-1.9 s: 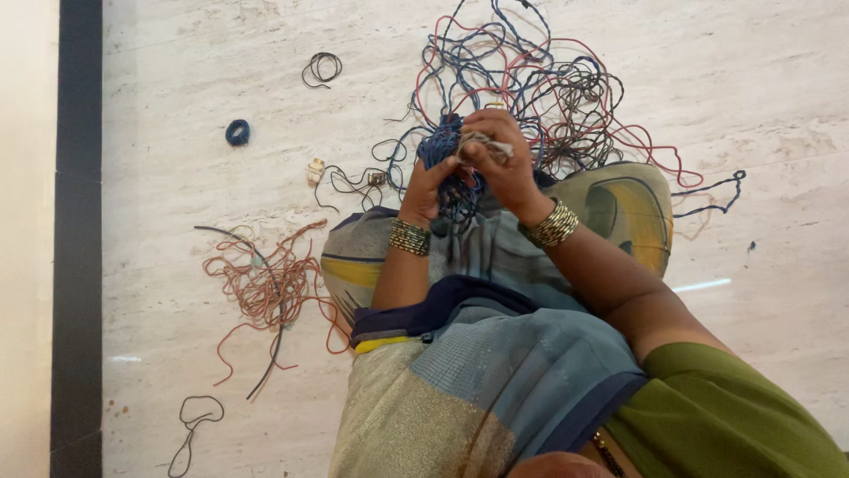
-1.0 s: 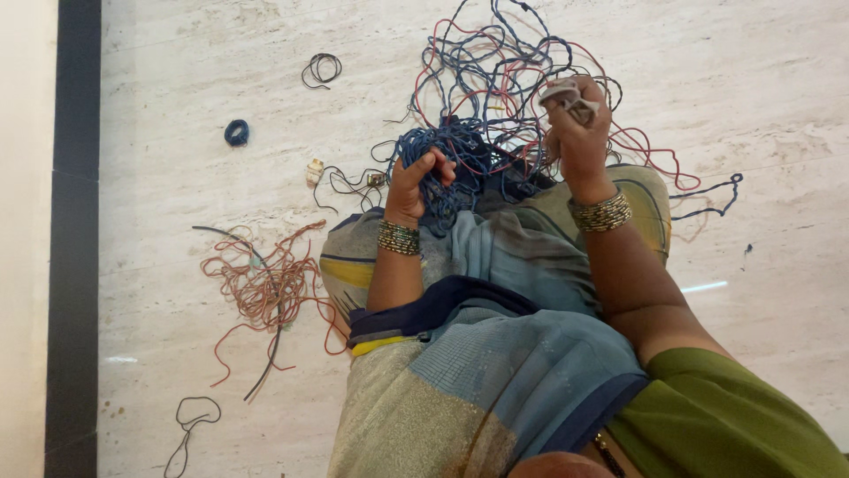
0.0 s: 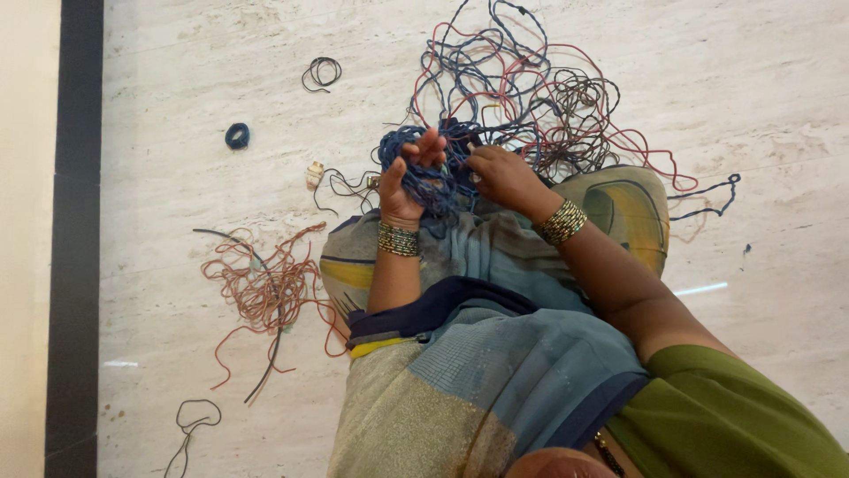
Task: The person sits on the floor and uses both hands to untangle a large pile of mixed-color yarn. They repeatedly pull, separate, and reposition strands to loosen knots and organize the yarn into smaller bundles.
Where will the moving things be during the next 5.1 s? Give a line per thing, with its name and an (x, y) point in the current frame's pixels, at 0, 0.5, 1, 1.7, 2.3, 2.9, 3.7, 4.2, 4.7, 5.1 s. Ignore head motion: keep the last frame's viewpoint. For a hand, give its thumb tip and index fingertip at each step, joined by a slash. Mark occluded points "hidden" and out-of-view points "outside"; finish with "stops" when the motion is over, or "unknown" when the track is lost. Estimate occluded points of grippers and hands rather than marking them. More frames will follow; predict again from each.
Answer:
blue twisted cord bundle: (424, 170) (425, 162) (424, 162) (419, 156) (425, 153) (414, 153) (446, 172) (446, 173) (434, 170) (433, 183)
small grey cloth: (475, 162) (476, 176) (477, 191) (482, 189) (486, 187) hidden hidden (509, 178) (504, 166) (500, 158)
left hand: (400, 162)/(415, 149) (412, 149)/(409, 145) (421, 149)/(417, 130) (439, 150)/(425, 124) (460, 155)/(430, 114) (449, 150)/(409, 109) (447, 157)/(470, 154) (441, 166)/(476, 155) (418, 170)/(446, 144) (431, 198)/(456, 185)
right hand: (480, 181)/(470, 166) (478, 194)/(468, 175) (481, 194)/(466, 170) (479, 199)/(465, 178) (479, 189)/(470, 170) (479, 199)/(466, 188) (463, 212)/(457, 198) (491, 176)/(483, 167) (487, 211)/(462, 197) (493, 158)/(483, 120)

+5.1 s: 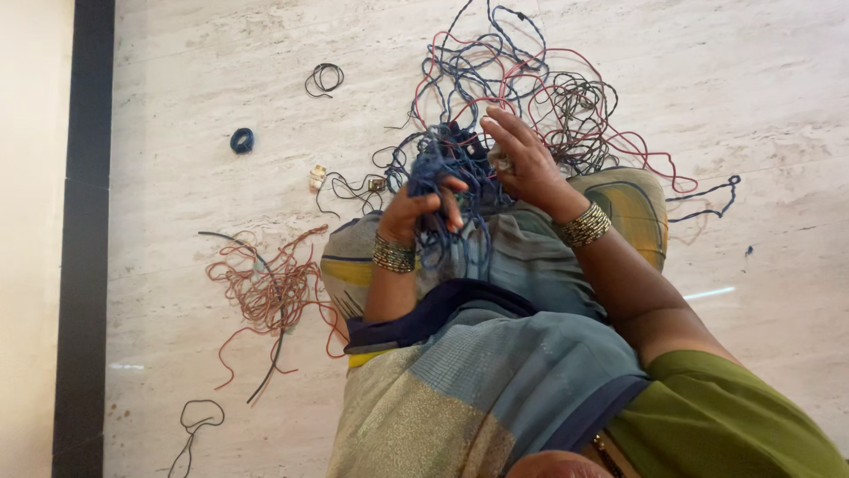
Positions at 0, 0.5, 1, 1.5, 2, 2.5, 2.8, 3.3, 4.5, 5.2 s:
blue twisted cord bundle: (435, 186) (384, 221) (332, 226) (288, 234) (376, 236) (387, 246) (415, 244) (355, 255) (375, 190) (398, 179)
small grey cloth: (501, 161) (510, 160) (517, 160) (569, 130) (502, 159) (468, 168) (448, 203) (479, 170) hidden (452, 191)
left hand: (433, 201)/(458, 188) (370, 265)/(407, 246) (310, 269)/(338, 235) (273, 269)/(286, 226) (375, 272)/(401, 241) (377, 293)/(412, 266) (407, 301)/(439, 275) (314, 291)/(340, 267) (408, 194)/(401, 170) (434, 193)/(417, 201)
right hand: (494, 161)/(484, 124) (485, 220)/(451, 199) (503, 145)/(498, 140) (569, 101)/(563, 98) (490, 160)/(473, 124) (450, 167)/(438, 141) (443, 212)/(408, 188) (459, 162)/(464, 152) (439, 209)/(436, 201) (445, 194)/(438, 184)

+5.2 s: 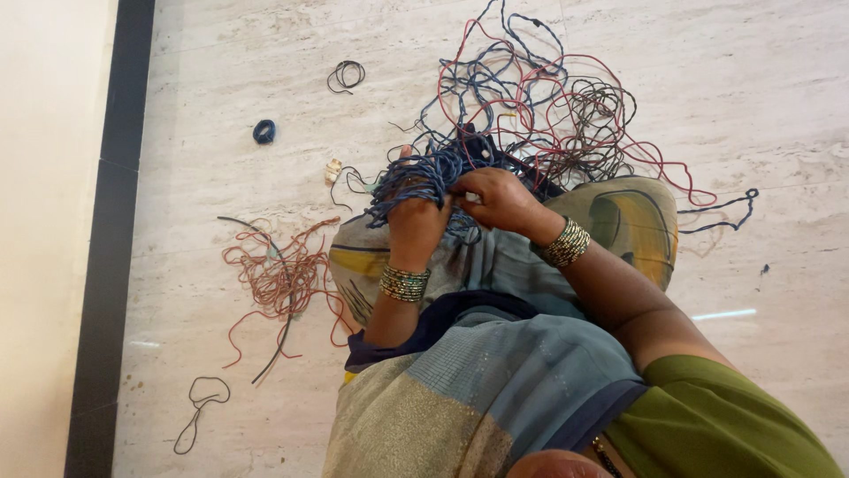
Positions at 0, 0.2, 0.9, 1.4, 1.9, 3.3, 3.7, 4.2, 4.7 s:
blue twisted cord bundle: (418, 183) (416, 187) (390, 155) (378, 169) (374, 169) (393, 164) (389, 171) (379, 137) (391, 108)
small grey cloth: (470, 198) (470, 200) (469, 190) (469, 184) (556, 108) hidden hidden (570, 71) (568, 77)
left hand: (451, 199)/(435, 206) (445, 193)/(428, 171) (423, 146)/(413, 151) (398, 156)/(390, 161) (390, 159)/(382, 160) (409, 164)/(402, 159) (399, 162)/(392, 159) (386, 124)/(382, 122) (378, 86)/(387, 92)
right hand: (462, 201)/(456, 190) (457, 204)/(453, 192) (476, 180)/(450, 147) (461, 190)/(457, 181) (531, 87)/(532, 84) (472, 192)/(457, 166) (476, 213)/(463, 199) (595, 33)/(586, 36) unknown

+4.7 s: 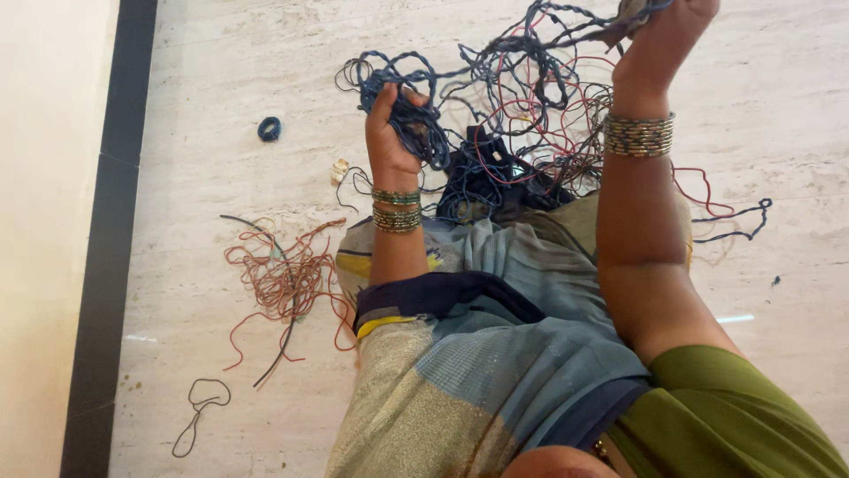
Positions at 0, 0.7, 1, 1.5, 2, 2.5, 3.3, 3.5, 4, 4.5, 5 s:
blue twisted cord bundle: (401, 106) (427, 105) (432, 104) (379, 146) (404, 152) (395, 88) (377, 90) (366, 107) (425, 158) (427, 160) (445, 188)
small grey cloth: (580, 77) (577, 86) (524, 95) (629, 55) (616, 68) (586, 118) (483, 220) (484, 213) (489, 192) (494, 167) (579, 107)
left hand: (388, 85)/(397, 91) (398, 100)/(417, 84) (412, 102)/(432, 89) (348, 133)/(359, 136) (388, 138)/(397, 135) (418, 74)/(416, 71) (330, 88)/(350, 81) (322, 100)/(337, 95) (378, 137)/(396, 135) (391, 146)/(402, 141) (449, 187)/(453, 185)

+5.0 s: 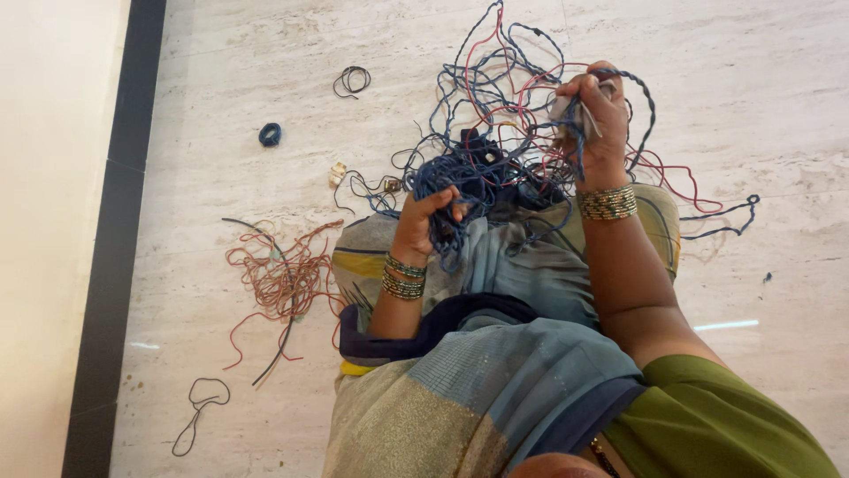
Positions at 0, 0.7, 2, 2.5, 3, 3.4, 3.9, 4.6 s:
blue twisted cord bundle: (443, 194) (420, 205) (419, 181) (418, 184) (445, 199) (431, 192) (452, 196) (439, 190)
small grey cloth: (576, 114) (562, 139) (511, 191) (505, 213) (559, 163) (526, 194) (529, 198) (534, 206)
left hand: (447, 193)/(451, 191) (410, 213)/(422, 210) (410, 170)/(414, 168) (405, 168)/(411, 168) (450, 200)/(456, 192) (433, 192)/(438, 184) (452, 200)/(460, 191) (432, 194)/(453, 166)
right hand: (588, 80)/(590, 73) (564, 109)/(567, 100) (501, 181)/(491, 170) (492, 213)/(485, 191) (561, 132)/(579, 126) (517, 168)/(526, 174) (486, 231)/(487, 229) (512, 197)/(506, 202)

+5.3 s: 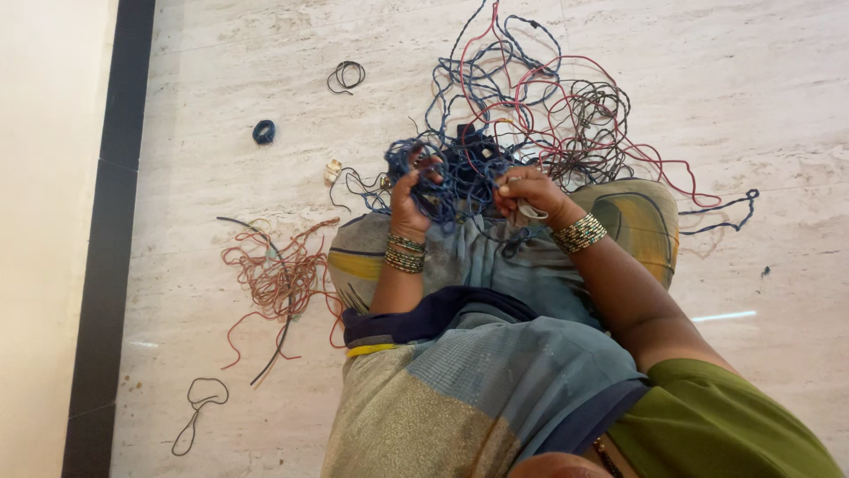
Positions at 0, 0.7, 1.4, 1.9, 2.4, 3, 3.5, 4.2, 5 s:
blue twisted cord bundle: (424, 178) (387, 168) (424, 189) (409, 212) (423, 206) (430, 210) (446, 211) (428, 210) (440, 219)
small grey cloth: (528, 206) (518, 196) (574, 148) (613, 115) (565, 164) (482, 202) (489, 198) (477, 202) (476, 186)
left hand: (415, 173)/(422, 149) (372, 162)/(366, 142) (416, 191)/(433, 155) (412, 212)/(429, 197) (411, 205)/(427, 190) (421, 212)/(428, 203) (453, 218)/(456, 201) (410, 216)/(421, 208) (422, 226)/(439, 215)
right hand: (501, 189)/(505, 199) (503, 198)/(508, 204) (545, 139)/(545, 148) (599, 99)/(604, 95) (553, 145)/(546, 115) (482, 196)/(465, 178) (498, 193)/(500, 182) (474, 195)/(460, 165) (482, 183)/(466, 164)

